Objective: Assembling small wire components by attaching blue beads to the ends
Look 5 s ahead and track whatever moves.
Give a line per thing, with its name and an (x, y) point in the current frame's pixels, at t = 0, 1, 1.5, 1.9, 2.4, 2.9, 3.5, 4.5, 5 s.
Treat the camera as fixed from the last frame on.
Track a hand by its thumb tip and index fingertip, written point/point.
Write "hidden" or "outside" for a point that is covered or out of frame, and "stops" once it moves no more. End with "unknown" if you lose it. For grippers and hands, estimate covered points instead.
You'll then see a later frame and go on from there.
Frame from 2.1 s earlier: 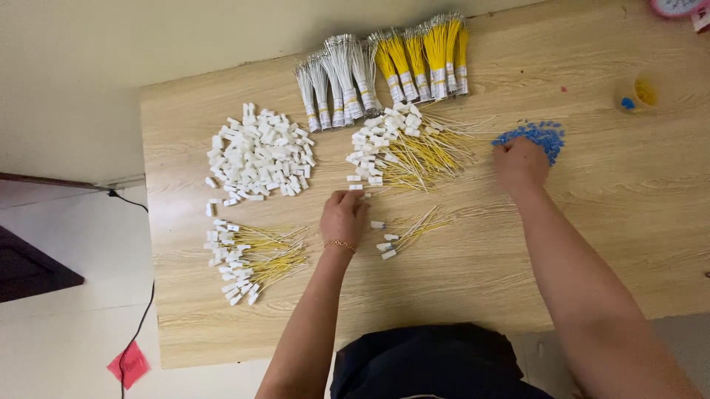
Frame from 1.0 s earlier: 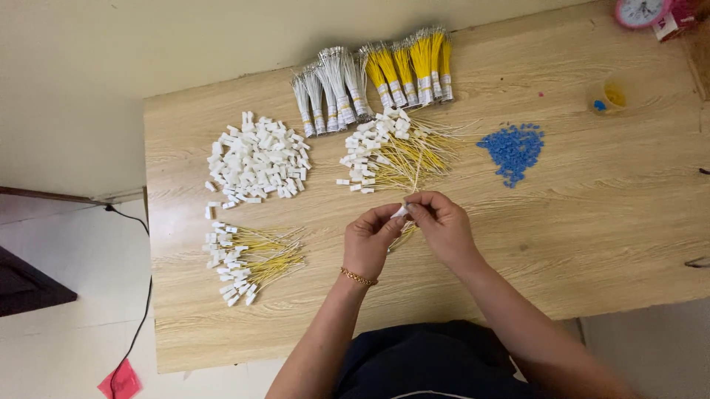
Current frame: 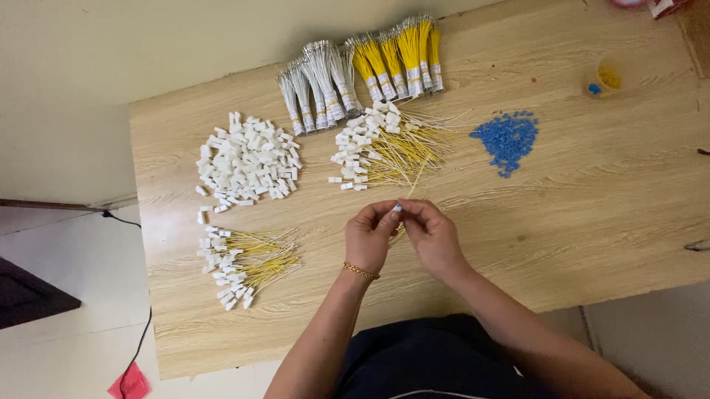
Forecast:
white connector with yellow and white wires: hidden (372, 190) (378, 187) (393, 192) (403, 191) stops
small blue bead: hidden (503, 168) (474, 176) (445, 185) (397, 198) (399, 200) (399, 201) (410, 193) (405, 198)
left hand: (397, 215)/(395, 204) (350, 195)/(349, 186) (362, 197)/(358, 186) (374, 207)/(373, 192) (387, 210)/(387, 201) (389, 212)/(389, 201) (389, 214)/(387, 204) (381, 211)/(378, 198) (383, 211)/(382, 201)
right hand: (405, 221)/(398, 202) (497, 174)/(504, 174) (441, 187)/(444, 182) (393, 209)/(398, 199) (399, 204)/(401, 194) (401, 204)/(401, 196) (399, 207)/(399, 195) (415, 197)/(411, 189) (403, 204)/(399, 197)

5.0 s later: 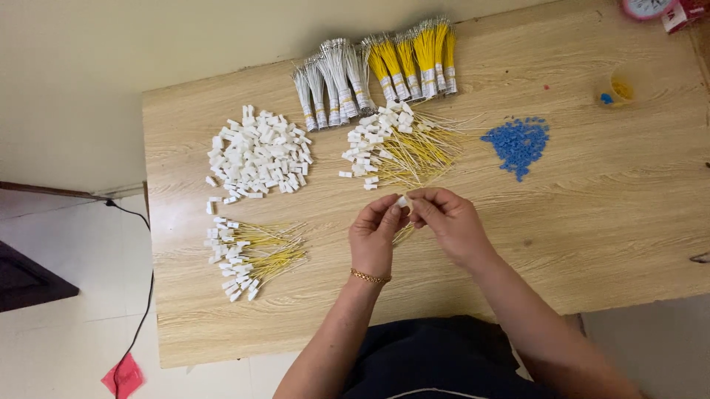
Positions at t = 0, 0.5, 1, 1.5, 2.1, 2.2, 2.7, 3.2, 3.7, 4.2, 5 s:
white connector with yellow and white wires: (415, 191) (421, 193) (417, 199) (397, 214) hidden hidden hidden hidden hidden hidden hidden
white connector with yellow and white wires: hidden hidden hidden hidden (389, 194) (392, 203) (413, 214) (428, 204) (430, 204) (420, 217) hidden
small blue bead: hidden hidden hidden hidden (519, 178) (507, 182) (437, 205) (415, 216) (410, 217) (408, 223) hidden
left hand: (396, 209)/(395, 198) (409, 213)/(406, 203) (406, 215)/(405, 206) (386, 215)/(383, 207) (377, 204)/(376, 195) (379, 208)/(378, 201) (393, 228)/(394, 217) (408, 231)/(409, 218) (400, 224)/(404, 214) (398, 224)/(401, 218) (379, 199)/(376, 191)
right hand: (417, 202)/(413, 194) (416, 199)/(417, 199) (416, 208)/(412, 203) (460, 211)/(463, 206) (516, 179)/(524, 182) (514, 182)/(521, 184) (434, 213)/(440, 203) (414, 224)/(420, 216) (413, 221)/(411, 213) (423, 231)/(419, 222) (501, 178)/(505, 171)

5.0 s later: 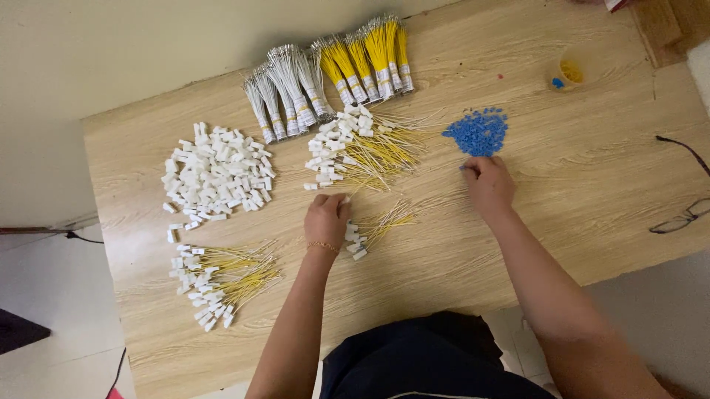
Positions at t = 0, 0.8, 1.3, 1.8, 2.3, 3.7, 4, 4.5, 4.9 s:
white connector with yellow and white wires: (359, 190) (368, 201) (381, 203) (384, 203) (390, 202) hidden hidden hidden hidden
white connector with yellow and white wires: hidden hidden hidden hidden hidden (334, 195) (346, 209) (374, 206) (385, 209)
small blue bead: (463, 167) (413, 191) (369, 212) (370, 219) (378, 216) hidden hidden hidden hidden
small blue bead: hidden hidden hidden hidden hidden (406, 197) (398, 203) (383, 214) (369, 224)
left hand: (348, 206)/(344, 198) (351, 219)/(351, 209) (366, 228)/(362, 213) (368, 222)/(367, 211) (374, 218)/(376, 208) (324, 205)/(318, 198) (342, 219)/(336, 205) (364, 229)/(359, 211) (370, 230)/(367, 217)
right hand: (466, 172)/(469, 164) (426, 182)/(426, 183) (372, 213)/(372, 212) (376, 222)/(370, 212) (381, 223)/(375, 207) (409, 202)/(409, 197) (364, 217)/(363, 213) (364, 215)/(364, 211) (373, 226)/(370, 218)

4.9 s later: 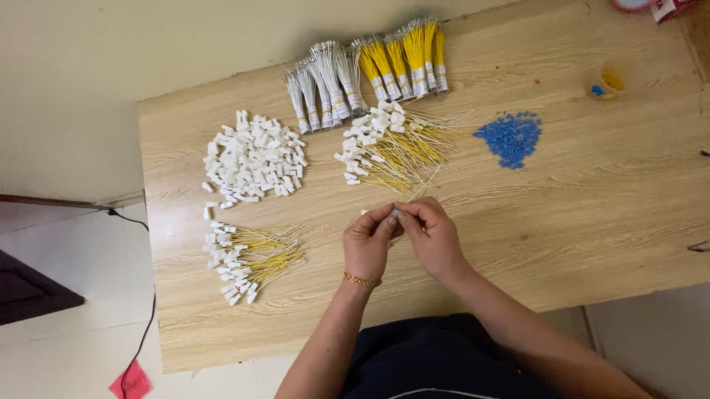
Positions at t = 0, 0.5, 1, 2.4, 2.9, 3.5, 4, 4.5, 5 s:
white connector with yellow and white wires: (412, 199) (395, 217) hidden hidden hidden hidden hidden hidden hidden
white connector with yellow and white wires: hidden hidden (372, 186) (391, 204) (392, 208) (395, 206) (396, 218) hidden hidden
white connector with yellow and white wires: hidden hidden hidden hidden hidden hidden hidden (372, 183) (388, 199)
small blue bead: hidden hidden (515, 172) hidden (392, 206) (391, 204) hidden hidden hidden
small blue bead: hidden hidden hidden (490, 168) (490, 168) (490, 168) (490, 168) (488, 173) (390, 199)
left hand: (395, 220)/(393, 207) (377, 225)/(379, 219) (361, 192)/(358, 184) (378, 212)/(375, 202) (386, 215)/(382, 203) (384, 211)/(384, 201) (384, 222)/(383, 216) (359, 191)/(357, 180) (375, 207)/(373, 201)
right hand: (400, 213)/(397, 205) (427, 209)/(421, 197) (508, 177)/(516, 171) (402, 200)/(402, 194) (396, 201)/(394, 200) (397, 209)/(392, 201) (447, 196)/(450, 188) (488, 174)/(493, 175) (393, 202)/(394, 197)

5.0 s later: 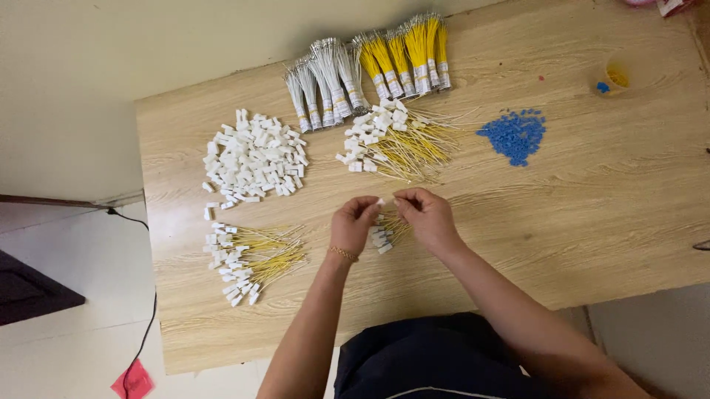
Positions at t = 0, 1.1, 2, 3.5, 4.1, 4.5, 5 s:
white connector with yellow and white wires: hidden hidden (381, 174) (397, 187) (396, 182) (398, 183) (407, 186)
left hand: (378, 207)/(376, 200) (392, 205)/(392, 197) (368, 180)/(368, 170) (380, 198)/(378, 188) (381, 194)/(381, 183) (383, 195)/(382, 184) (393, 201)/(392, 190)
right hand: (397, 202)/(398, 197) (405, 206)/(398, 194) (507, 171)/(513, 165) (439, 177)/(444, 174) (418, 182)/(414, 175) (414, 190)/(411, 177) (405, 196)/(411, 182)

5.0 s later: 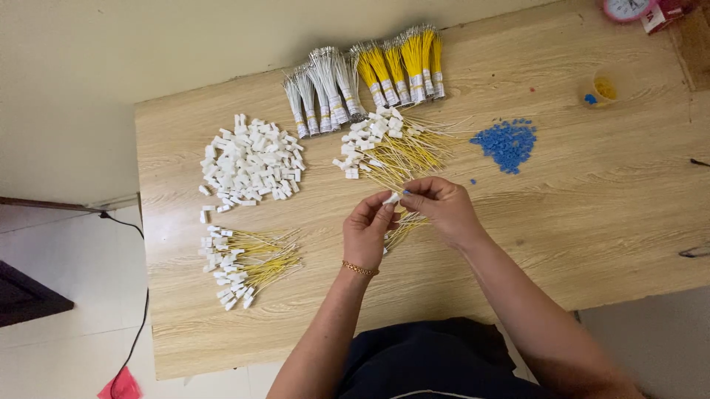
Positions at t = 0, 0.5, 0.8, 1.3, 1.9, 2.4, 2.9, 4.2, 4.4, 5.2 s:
white connector with yellow and white wires: (403, 191) (398, 190) (399, 190) (405, 192) (405, 194) (388, 217) hidden hidden hidden hidden
white connector with yellow and white wires: hidden hidden hidden hidden hidden hidden hidden (353, 173) (362, 165) (380, 202)
small blue bead: (473, 181) (473, 181) (473, 181) (473, 181) (473, 181) (473, 181) (473, 181) (477, 178) (477, 177) (438, 190)
bunch of wired connectors with blue beads: (397, 232) (397, 232) (397, 232) (397, 232) (397, 232) (397, 232) (395, 239) (592, 169) stops
left hand: (389, 206)/(388, 194) (384, 204)/(382, 194) (384, 204)/(384, 194) (395, 210)/(391, 197) (391, 208)/(391, 198) (374, 219)/(376, 212) (381, 203)/(382, 197) (348, 179)/(338, 162) (358, 167)/(347, 151) (367, 212)/(363, 202)
right hand: (401, 200)/(407, 187) (410, 191)/(412, 187) (403, 193)/(402, 188) (401, 196)/(405, 191) (399, 208)/(397, 196) (403, 238)/(390, 200) (399, 233)/(400, 230) (476, 180)/(482, 175) (477, 180)/(482, 180) (440, 192)/(441, 187)

